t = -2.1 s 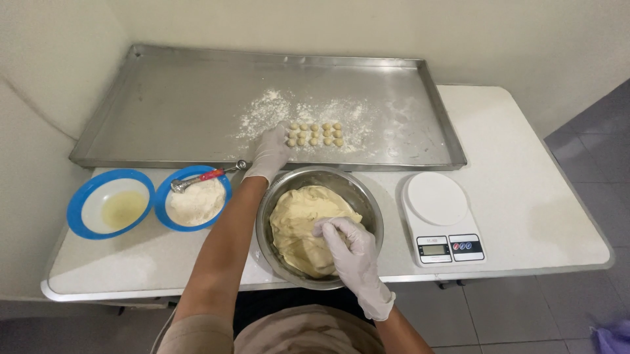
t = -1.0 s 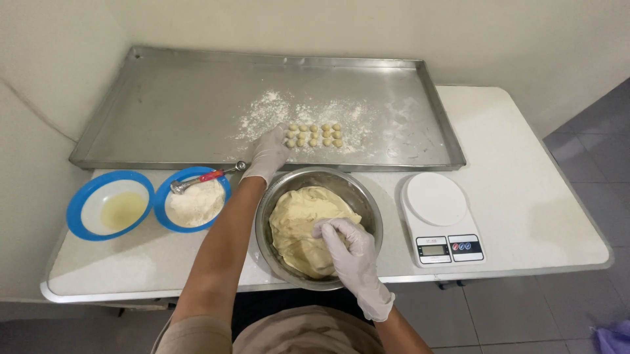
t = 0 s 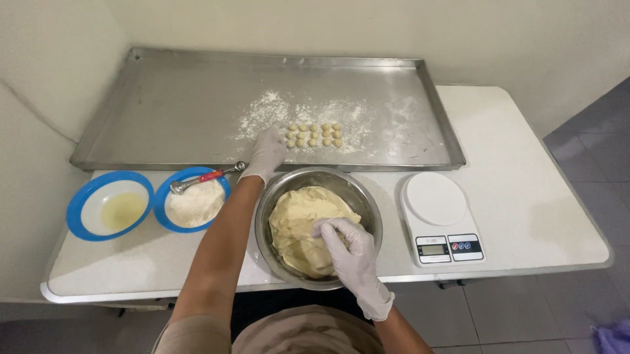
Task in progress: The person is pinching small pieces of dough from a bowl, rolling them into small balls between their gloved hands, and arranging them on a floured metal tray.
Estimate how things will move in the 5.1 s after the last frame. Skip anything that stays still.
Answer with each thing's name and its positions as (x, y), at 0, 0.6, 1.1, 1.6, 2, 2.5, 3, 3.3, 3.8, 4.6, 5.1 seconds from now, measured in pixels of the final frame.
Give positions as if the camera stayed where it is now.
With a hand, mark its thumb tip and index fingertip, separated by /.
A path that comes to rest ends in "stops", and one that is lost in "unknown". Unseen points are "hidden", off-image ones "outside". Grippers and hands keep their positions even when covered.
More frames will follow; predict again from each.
left hand: (270, 145)/(285, 126) (272, 138)/(281, 126) (298, 140)/(310, 138) (312, 219)/(320, 217) (308, 217)/(316, 209) (310, 219)/(316, 206) (308, 220)/(315, 209) (307, 221)/(316, 209) (298, 219)/(313, 206) (306, 225)/(315, 210) (309, 224)/(312, 220)
right hand: (325, 226)/(313, 234) (328, 225)/(315, 231) (328, 227)/(339, 200) (338, 226)/(340, 220) (336, 220)/(335, 220) (344, 217)/(341, 203) (346, 234)/(350, 225) (346, 230)/(348, 227) (361, 216)/(371, 215) (326, 234)/(326, 190) (324, 210)/(327, 192)

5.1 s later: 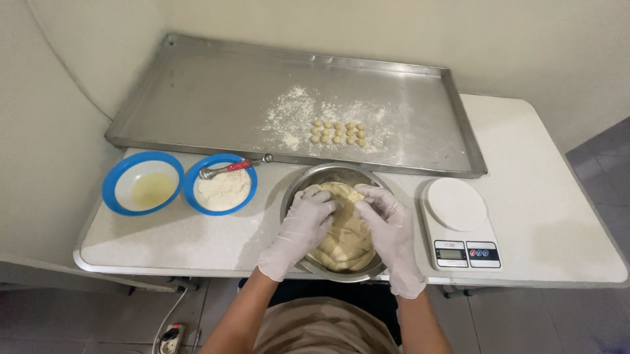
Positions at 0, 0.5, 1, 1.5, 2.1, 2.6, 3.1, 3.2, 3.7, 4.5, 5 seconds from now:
small dough ball: (357, 197) (363, 196) (363, 196) (337, 202) (345, 201) (341, 205) (341, 206) (331, 213) hidden hidden hidden
left hand: (334, 217)/(337, 214) (329, 204)/(337, 203) (334, 207)/(338, 203) (329, 200)/(337, 193) (345, 209)/(348, 198) (340, 200)/(347, 192) (283, 169)/(337, 170) (272, 176)/(332, 169) (271, 183)/(328, 171) (254, 186)/(312, 167) (253, 189)/(307, 169)
right hand: (354, 204)/(358, 186) (364, 200)/(366, 191) (363, 200)/(364, 191) (340, 210)/(344, 204) (354, 207)/(351, 199) (334, 217)/(343, 193) (338, 210)/(341, 201) (324, 219)/(330, 207) (291, 273)/(289, 224) (297, 259)/(305, 228) (295, 268)/(300, 230)

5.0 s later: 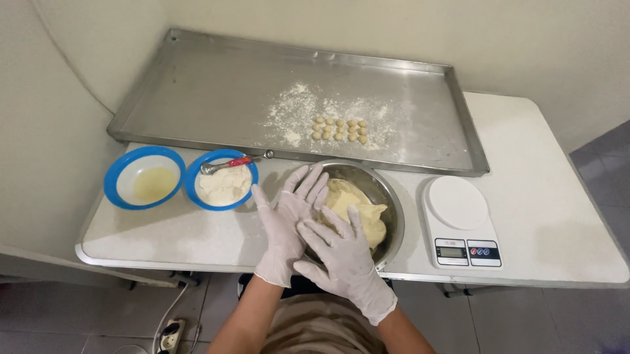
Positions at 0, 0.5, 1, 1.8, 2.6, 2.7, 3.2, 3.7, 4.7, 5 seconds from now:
small dough ball: hidden hidden hidden hidden (310, 219) (305, 223) hidden hidden (300, 231) (306, 227)
left hand: (253, 183)/(308, 165) (260, 182)/(316, 167) (263, 181)/(317, 167) (261, 180)/(317, 163) (268, 183)/(322, 169) (267, 182)/(324, 166) (263, 186)/(324, 165) (256, 198)/(316, 169) (233, 194)/(290, 158) (242, 198)/(299, 164)
right hand: (294, 263)/(300, 225) (294, 264)/(295, 224) (293, 258)/(296, 214) (293, 265)/(300, 223) (314, 256)/(318, 201) (326, 265)/(323, 208) (304, 292)/(299, 236) (298, 280)/(294, 217) (309, 296)/(302, 227) (311, 274)/(307, 207)

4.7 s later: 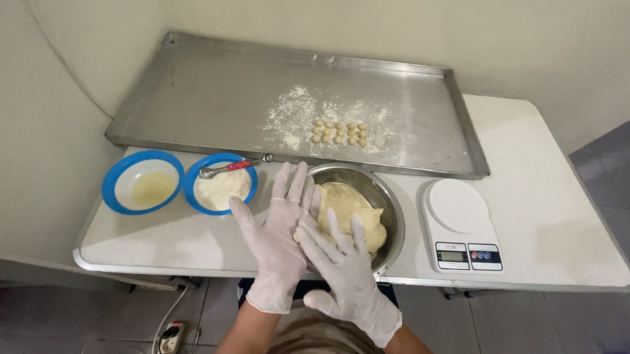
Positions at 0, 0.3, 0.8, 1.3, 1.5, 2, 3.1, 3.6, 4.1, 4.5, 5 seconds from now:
small dough ball: (297, 236) (304, 231) (305, 235) (302, 241) (311, 238) (314, 237) (309, 241) hidden hidden hidden (318, 233)
left hand: (230, 198)/(287, 162) (239, 203)/(297, 168) (227, 200)/(283, 157) (240, 196)/(294, 157) (254, 198)/(312, 168) (250, 205)/(304, 162) (251, 193)/(315, 166) (252, 199)/(315, 165) (263, 197)/(326, 169) (258, 191)/(322, 164) (255, 189)/(321, 159)
right hand: (307, 302)/(300, 231) (309, 279)/(304, 211) (319, 295)/(314, 225) (302, 314)/(308, 239) (315, 290)/(314, 216) (318, 286)/(318, 216) (337, 318)/(318, 251) (309, 320)/(302, 255) (313, 295)/(304, 233) (312, 285)/(311, 221) (324, 275)/(322, 224)

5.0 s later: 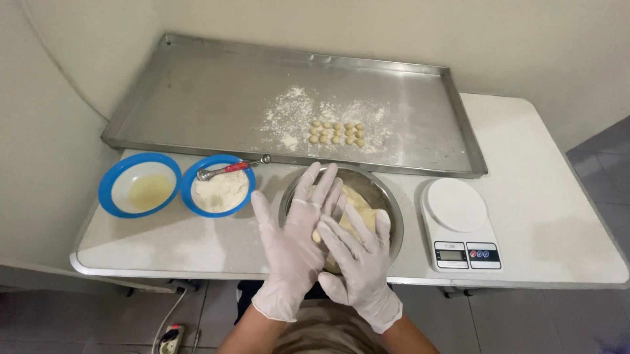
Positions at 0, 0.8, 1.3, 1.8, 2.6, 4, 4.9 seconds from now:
small dough ball: (317, 236) (313, 236) (310, 236) (310, 240) hidden (322, 169) hidden
left hand: (253, 192)/(319, 161) (255, 193)/(318, 167) (255, 194)/(316, 168) (242, 189)/(307, 159) (253, 202)/(303, 165) (323, 180)/(327, 169) (294, 139)/(305, 124)
right hand: (324, 278)/(321, 227) (319, 284)/(308, 223) (316, 283)/(314, 217) (321, 291)/(319, 229) (316, 280)/(314, 213) (364, 201)/(354, 187) (357, 205)/(345, 201)

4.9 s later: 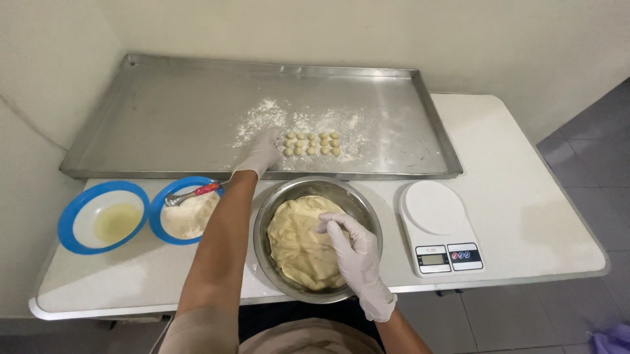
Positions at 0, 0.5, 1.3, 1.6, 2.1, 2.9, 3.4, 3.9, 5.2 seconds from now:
left hand: (270, 154)/(281, 138) (266, 147)/(281, 130) (266, 149)/(282, 127) (265, 151)/(279, 126) (247, 121)/(263, 114) (117, 187)/(117, 201) (119, 197)/(126, 220) (48, 188)/(109, 186) (365, 332)/(349, 254)
right hand: (331, 224)/(319, 220) (330, 224)/(317, 222) (329, 224)/(316, 224) (329, 224)/(315, 224) (332, 223)/(319, 224) (328, 224)/(315, 225) (327, 225)/(314, 226) (329, 224)/(315, 225) (412, 199)/(338, 163)

